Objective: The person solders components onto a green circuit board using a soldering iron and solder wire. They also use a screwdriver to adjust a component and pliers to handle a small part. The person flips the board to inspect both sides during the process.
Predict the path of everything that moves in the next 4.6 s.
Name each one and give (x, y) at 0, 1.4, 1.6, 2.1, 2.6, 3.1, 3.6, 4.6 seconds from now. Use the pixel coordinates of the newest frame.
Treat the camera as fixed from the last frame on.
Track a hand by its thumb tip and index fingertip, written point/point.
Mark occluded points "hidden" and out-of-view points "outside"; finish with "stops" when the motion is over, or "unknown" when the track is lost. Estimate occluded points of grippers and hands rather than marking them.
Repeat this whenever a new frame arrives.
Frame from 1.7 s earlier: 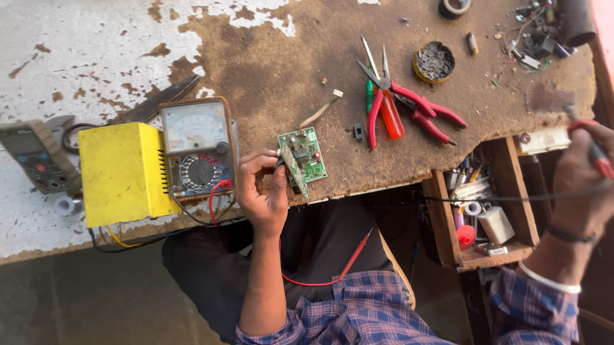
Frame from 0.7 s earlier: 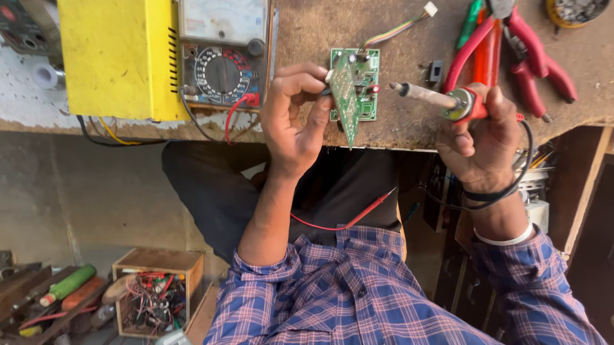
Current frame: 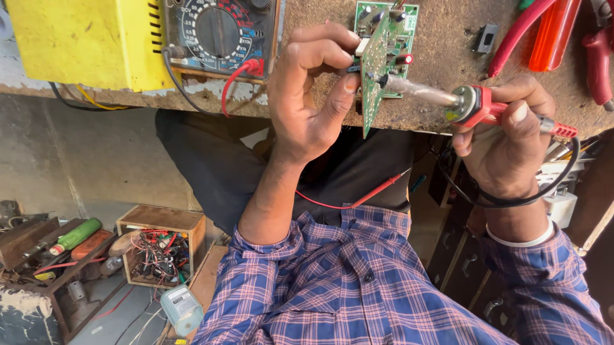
red-handled soldering iron: (470, 105) (483, 98) (482, 99) (494, 109) (494, 117) (481, 136) (450, 145) (444, 154)
brown circuit board with green underside: (373, 73) (395, 76) (395, 79) (396, 82) (382, 80) (381, 82) stops
left hand: (354, 78)/(341, 56) (359, 86)/(350, 64) (358, 84)/(350, 63) (360, 80)/(351, 66) (360, 77)/(354, 60) (360, 73)/(352, 59) (360, 73)/(351, 59) (359, 79)/(350, 68)
right hand: (527, 111)/(496, 109) (539, 90)/(491, 105) (532, 97)/(502, 102) (536, 124)/(524, 108) (525, 146)/(525, 122) (482, 172)/(498, 150) (453, 163)/(466, 157) (447, 180)/(463, 166)

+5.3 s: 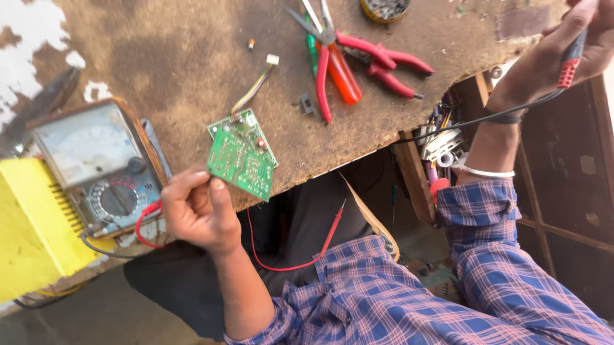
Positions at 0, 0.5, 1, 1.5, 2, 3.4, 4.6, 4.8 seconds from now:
red-handled soldering iron: (575, 48) outside (560, 7) outside outside hidden hidden hidden
brown circuit board with green underside: (240, 165) (210, 176) (210, 178) (219, 172) (211, 170) (254, 167) (254, 158) (252, 158)
small green screwdriver: (312, 50) (312, 50) (312, 50) (312, 50) (312, 50) (301, 141) (297, 171) (292, 168)
left hand: (216, 182)/(198, 179) (195, 203)/(179, 202) (199, 205)/(185, 197) (223, 195)/(192, 184) (234, 194)/(203, 187) (282, 177)/(252, 156) (274, 185)/(257, 179) (274, 185)/(256, 180)
right hand: (585, 2)/(563, 8) (556, 7)/outside (565, 12)/(563, 5) (533, 10)/outside (566, 6)/(548, 12) (329, 128)/(321, 123) (312, 173)/(312, 155) (306, 168)/(306, 154)

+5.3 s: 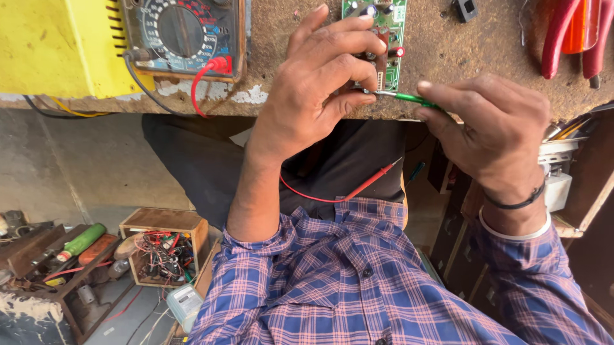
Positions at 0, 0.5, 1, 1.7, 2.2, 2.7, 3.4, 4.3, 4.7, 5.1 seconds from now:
brown circuit board with green underside: (378, 59) (382, 71) (379, 67) (377, 55) (357, 50) (348, 47) (311, 47) stops
green circuit board with ribbon cable: (386, 40) (387, 56) (387, 45) (391, 38) (380, 34) stops
small green screwdriver: (416, 99) (394, 112) (410, 104) (416, 95) (432, 83) (438, 86) (481, 38) (472, 49) stops
small black capacitor: hidden hidden hidden (366, 78) hidden hidden (359, 84) (424, 110) (408, 108) (388, 108)
left hand: (375, 101)/(368, 86) (381, 100)/(373, 88) (382, 105)/(393, 87) (376, 89)/(368, 74) (348, 43)/(344, 26) (343, 55)/(339, 37) (345, 87)/(336, 64) (416, 118)/(413, 101) (397, 110)/(402, 95) (374, 104)/(377, 96)
right hand: (416, 109)/(429, 93) (392, 120)/(401, 101) (409, 110)/(418, 95) (409, 97)/(418, 85) (427, 88)/(436, 75) (430, 91)/(441, 79) (484, 49)/(495, 28) (423, 116)/(440, 104) (415, 120)/(429, 102) (522, 33)/outside

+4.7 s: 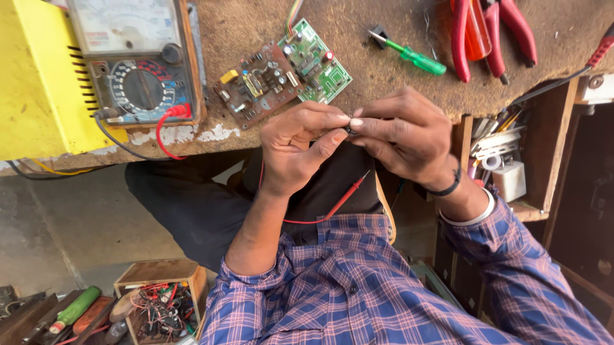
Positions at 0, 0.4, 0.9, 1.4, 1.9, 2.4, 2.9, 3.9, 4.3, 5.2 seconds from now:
red long-nose pliers: (474, 15) (474, 15) outside (541, 92) (325, 195) hidden hidden hidden (324, 190) (335, 203)
small black capacitor: (350, 128) (330, 131) (328, 113) (330, 118) hidden hidden hidden (339, 196) (338, 201) (349, 229)
left hand: (340, 131)/(341, 118) (318, 130)/(319, 122) (321, 124)/(326, 105) (320, 125)/(324, 111) (298, 181)/(300, 164) (342, 215)/(331, 192) (350, 218)/(338, 195) (341, 213)/(328, 187) (339, 219)/(332, 188) (358, 248)/(344, 213)
right hand: (360, 137)/(367, 121) (441, 51)/outside (466, 51)/outside (515, 59)/(547, 34) (336, 206)/(322, 176) (328, 207)/(327, 181) (332, 202)/(326, 177) (336, 199)/(335, 175) (336, 207)/(336, 170) (340, 190)/(349, 173)

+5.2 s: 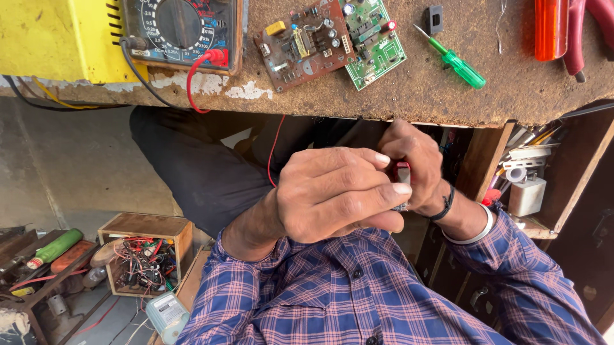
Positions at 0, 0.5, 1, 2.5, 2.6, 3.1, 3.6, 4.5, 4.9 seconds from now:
red long-nose pliers: (403, 174) (405, 171) (404, 167) (406, 180) (407, 172) (500, 117) (499, 29) (513, 33) (513, 33)
small black capacitor: (401, 207) (408, 204) (410, 199) (414, 208) (414, 203) (397, 170) (390, 130) (390, 133) (383, 131)
left hand: (404, 229)/(401, 189) (406, 227)/(403, 189) (409, 225)/(403, 188) (414, 230)/(409, 193) (411, 227)/(407, 190) (397, 184)/(381, 157) (388, 141)/(377, 126) (388, 143)/(382, 129) (384, 135)/(376, 121)
right hand: (375, 170)/(385, 154) (386, 172)/(389, 153) (379, 186)/(385, 154) (397, 174)/(385, 161) (392, 167)/(387, 153) (455, 120)/(497, 102) (481, 69)/(502, 66) outside (568, 41)/outside

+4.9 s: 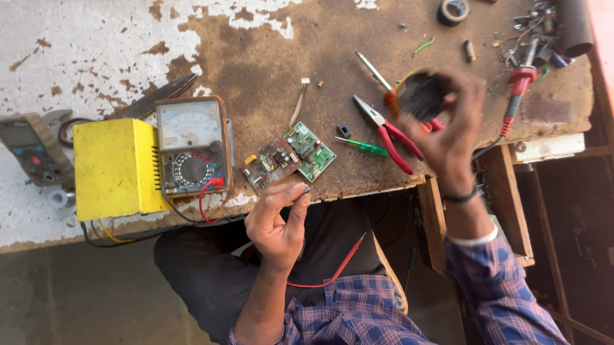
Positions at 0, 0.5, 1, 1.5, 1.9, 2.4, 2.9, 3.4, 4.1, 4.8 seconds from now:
red-handled soldering iron: (523, 77) (523, 77) (523, 77) (523, 77) (523, 77) (523, 77) (523, 77) (535, 56) (370, 190) (365, 196)
round yellow flux tin: (422, 96) (330, 183) (326, 188) (327, 193) (327, 191) (428, 89) (434, 95) stops
small black capacitor: (306, 190) (306, 184) (304, 179) (304, 180) (304, 180) (291, 186) (289, 193) (280, 187) (273, 178) (273, 183)
left hand: (308, 192)/(299, 185) (309, 189)/(297, 184) (311, 183)/(299, 179) (314, 183)/(303, 180) (313, 187)/(298, 184) (292, 191)/(282, 186) (291, 195)/(279, 190) (282, 192)/(270, 188) (273, 189)/(265, 184) (274, 192)/(266, 187)
right hand: (405, 113)/(438, 75) (321, 213)/(333, 156) (319, 212)/(326, 162) (317, 213)/(325, 170) (319, 211)/(327, 166) (420, 103)/(453, 71) (524, 102)/(537, 57) (519, 88)/(519, 75) (375, 206)/(375, 188) (372, 215)/(368, 199)

